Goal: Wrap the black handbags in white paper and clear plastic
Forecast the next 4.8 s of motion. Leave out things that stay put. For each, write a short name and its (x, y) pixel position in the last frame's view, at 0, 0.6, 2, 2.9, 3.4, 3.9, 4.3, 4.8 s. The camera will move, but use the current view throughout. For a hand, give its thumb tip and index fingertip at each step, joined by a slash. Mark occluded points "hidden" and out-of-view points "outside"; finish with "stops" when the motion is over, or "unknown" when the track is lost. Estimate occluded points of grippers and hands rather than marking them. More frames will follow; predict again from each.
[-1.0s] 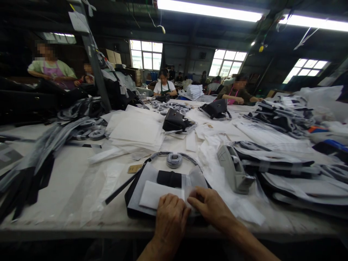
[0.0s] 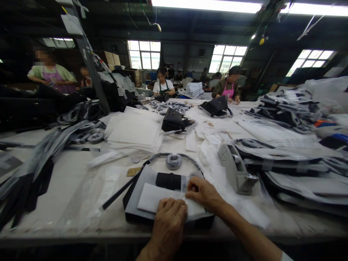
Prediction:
clear tape strip: hidden hidden (250, 179) (186, 197) (186, 187) (187, 191) stops
right hand: (189, 197)/(190, 192) (203, 229)/(207, 235) (256, 179)/(257, 179) (190, 201)/(188, 197) (188, 176)/(184, 172) (196, 185)/(193, 183) (204, 185)/(199, 181) (250, 169)/(251, 177)

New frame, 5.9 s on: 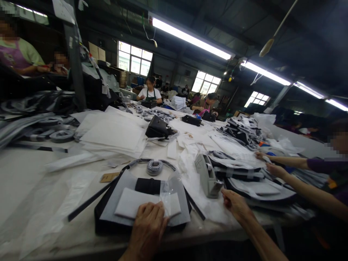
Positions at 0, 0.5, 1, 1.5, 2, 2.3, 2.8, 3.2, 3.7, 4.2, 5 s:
black handbag with white padding: (145, 201) (146, 201) (147, 203) (148, 202) (147, 201) (145, 202) (158, 199) (158, 199) (159, 201) (158, 201) (158, 198)
clear tape strip: (219, 188) (182, 192) (163, 200) (165, 189) (165, 192) hidden hidden hidden hidden hidden hidden
left hand: (163, 213)/(166, 208) (165, 215)/(166, 209) (166, 217)/(166, 211) (166, 216)/(166, 210) (162, 217)/(164, 209) (130, 218)/(136, 199) (136, 230)/(149, 209) (124, 223)/(140, 211) (119, 241)/(138, 224) (132, 239)/(144, 222) (132, 227)/(147, 213)
right hand: (221, 186)/(225, 192) (187, 197)/(190, 200) (166, 202)/(164, 196) (168, 193)/(163, 173) (164, 206)/(156, 202) (161, 212)/(155, 204) (150, 223)/(144, 202) (150, 232)/(145, 199) (151, 226)/(141, 207) (143, 238)/(144, 206) (149, 235)/(149, 204)

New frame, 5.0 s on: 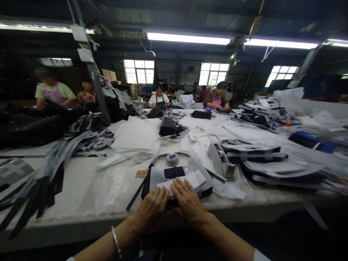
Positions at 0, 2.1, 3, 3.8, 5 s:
long white foam wrapping strip: hidden (222, 234) (168, 242) (153, 227) (164, 206)
left hand: (159, 202)/(169, 192) (158, 193)/(167, 187) (160, 190)/(168, 185) (160, 191)/(166, 188) (168, 210)/(182, 199)
right hand: (173, 209)/(169, 185) (225, 207)/(219, 203) (179, 256)/(176, 240) (155, 234)/(152, 227) (205, 195)/(205, 189)

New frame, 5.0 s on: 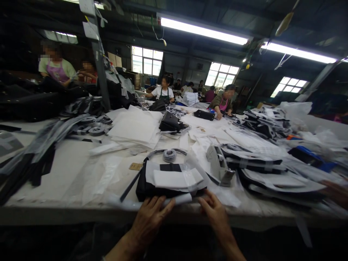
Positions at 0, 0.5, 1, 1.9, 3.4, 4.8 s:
long white foam wrapping strip: (155, 203) (151, 205) (154, 211) (162, 201) (168, 195) hidden
left hand: (159, 209)/(175, 199) (158, 205)/(170, 198) (172, 203)/(175, 207) (169, 201)/(173, 198) (174, 195)/(179, 184) (154, 187)/(160, 175)
right hand: (199, 198)/(199, 192) (187, 198)/(187, 202) (185, 197)/(190, 204) (195, 200)/(195, 204) (202, 195)/(203, 191) (172, 187)/(162, 178)

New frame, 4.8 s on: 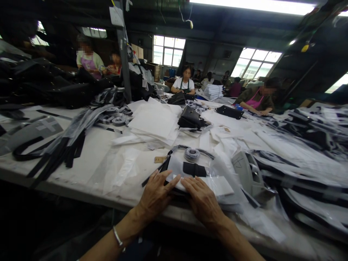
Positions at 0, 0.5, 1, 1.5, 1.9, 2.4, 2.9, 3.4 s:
black handbag with white padding: (193, 181) (194, 181) (198, 180) (191, 174) (186, 166) (180, 161) (176, 158) (172, 153)
clear tape strip: hidden hidden hidden hidden hidden hidden (256, 167) (241, 165)
left hand: (171, 189)/(179, 177) (174, 196)/(182, 189) (174, 189)/(182, 183) (172, 180)/(182, 174) (155, 176)/(163, 167) (154, 173)/(156, 163) (152, 171)/(152, 161) (150, 169)/(150, 160)
right hand: (191, 193)/(180, 181) (201, 195)/(188, 182) (186, 198)/(188, 180) (182, 181)/(181, 173) (248, 211)/(240, 204) (234, 192)/(231, 193) (247, 163)/(253, 161) (210, 185)/(206, 174)

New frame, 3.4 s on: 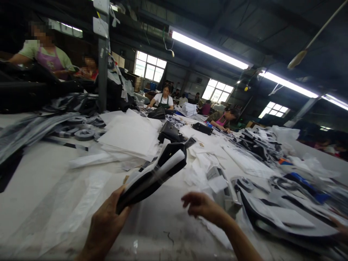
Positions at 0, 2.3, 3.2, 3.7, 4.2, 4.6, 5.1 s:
black handbag with white padding: (153, 176) (162, 202) (162, 202) (166, 202) (169, 203) (171, 201) (170, 204)
clear tape strip: (217, 184) hidden (153, 181) (148, 199) (154, 217) (154, 221) (152, 204)
left hand: (125, 200)/(126, 187) (144, 221)/(154, 211) (145, 224)/(155, 211) (142, 224)/(151, 211) (145, 227)/(158, 212) (149, 221)/(160, 209) (146, 226)/(157, 215)
right hand: (192, 210)/(188, 197) (179, 203)/(179, 209) (161, 161)/(164, 164) (151, 226)/(146, 228) outside/(166, 260) outside (164, 238)/(151, 243)

